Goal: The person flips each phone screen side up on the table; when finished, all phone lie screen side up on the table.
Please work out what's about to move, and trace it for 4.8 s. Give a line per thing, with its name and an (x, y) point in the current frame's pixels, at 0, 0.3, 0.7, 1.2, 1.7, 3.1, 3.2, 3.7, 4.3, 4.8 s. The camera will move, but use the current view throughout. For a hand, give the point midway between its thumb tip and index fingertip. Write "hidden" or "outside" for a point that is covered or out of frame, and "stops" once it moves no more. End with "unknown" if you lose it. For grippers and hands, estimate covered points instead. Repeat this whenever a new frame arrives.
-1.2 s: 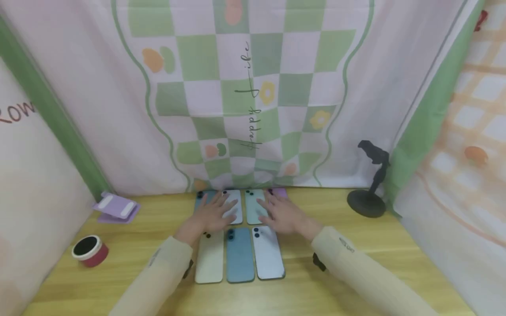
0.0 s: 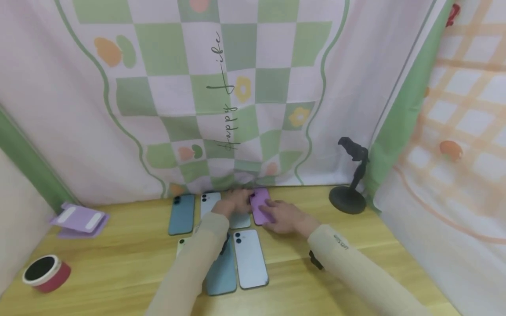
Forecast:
left hand: (265, 201) (265, 199) (265, 191) (263, 189) (261, 190) (276, 187) (274, 192) (272, 205) (272, 205) (254, 198)
right hand: (272, 216) (272, 215) (272, 213) (274, 211) (276, 204) (287, 208) (288, 210) (289, 212) (283, 220) (261, 213)

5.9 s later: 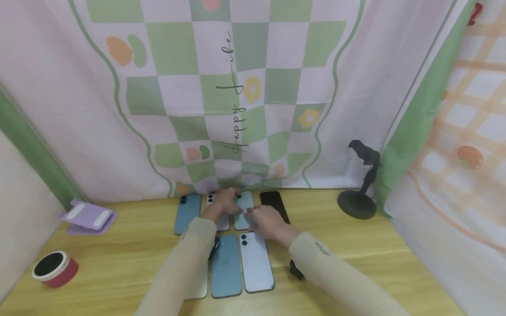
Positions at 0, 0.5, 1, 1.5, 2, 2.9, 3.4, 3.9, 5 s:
left hand: (253, 199) (248, 189) (245, 192) (245, 194) (251, 190) (263, 188) (255, 204) (254, 206) (236, 203)
right hand: (256, 223) (257, 219) (257, 220) (258, 219) (260, 210) (267, 211) (267, 214) (263, 220) (241, 218)

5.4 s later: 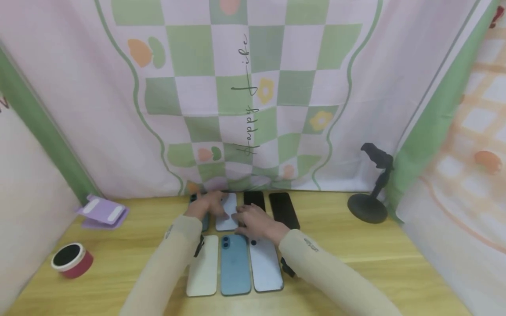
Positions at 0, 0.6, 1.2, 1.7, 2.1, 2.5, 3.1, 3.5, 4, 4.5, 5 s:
left hand: (239, 205) (236, 206) (233, 196) (231, 193) (231, 195) (230, 194) (235, 193) (245, 189) (243, 195) (236, 205) (235, 206)
right hand: (243, 224) (240, 224) (239, 224) (241, 223) (241, 223) (241, 219) (244, 210) (245, 208) (249, 212) (249, 213) (245, 216)

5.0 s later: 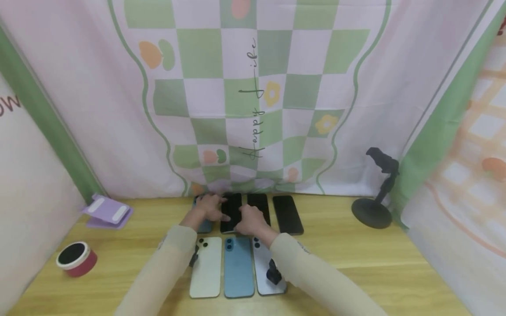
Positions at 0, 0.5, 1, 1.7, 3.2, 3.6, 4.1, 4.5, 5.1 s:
left hand: (239, 208) (239, 209) (226, 203) (212, 204) (207, 200) (207, 197) (207, 192) (213, 189) (214, 197)
right hand: (248, 219) (248, 230) (236, 215) (213, 229) (213, 228) (214, 224) (212, 214) (214, 212) (221, 216)

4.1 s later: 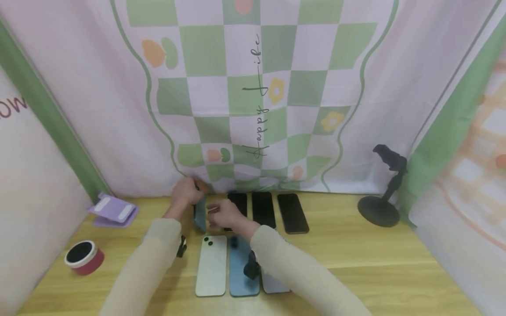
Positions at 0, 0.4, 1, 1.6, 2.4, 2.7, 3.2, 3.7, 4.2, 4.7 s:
left hand: (211, 191) (218, 188) (218, 196) (214, 208) (213, 209) (218, 207) (261, 228) (269, 246) (274, 249) (269, 251)
right hand: (217, 213) (218, 211) (226, 215) (230, 223) (221, 214) (228, 220) (264, 236) (279, 276) (281, 282) (281, 281)

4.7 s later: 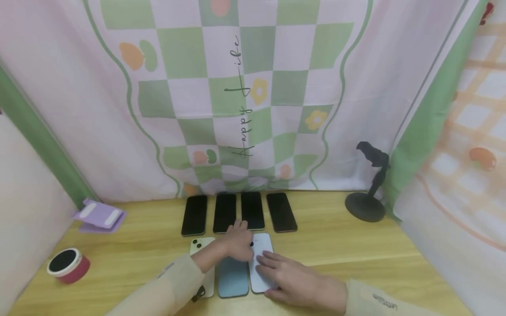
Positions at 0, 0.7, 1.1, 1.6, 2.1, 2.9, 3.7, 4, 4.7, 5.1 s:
left hand: (258, 251) (263, 241) (263, 234) (263, 235) (264, 240) (265, 237) (284, 235) (286, 236) (276, 260) (276, 262)
right hand: (269, 280) (269, 280) (268, 277) (268, 276) (268, 275) (283, 252) (285, 259) (289, 264) (291, 261) (289, 269)

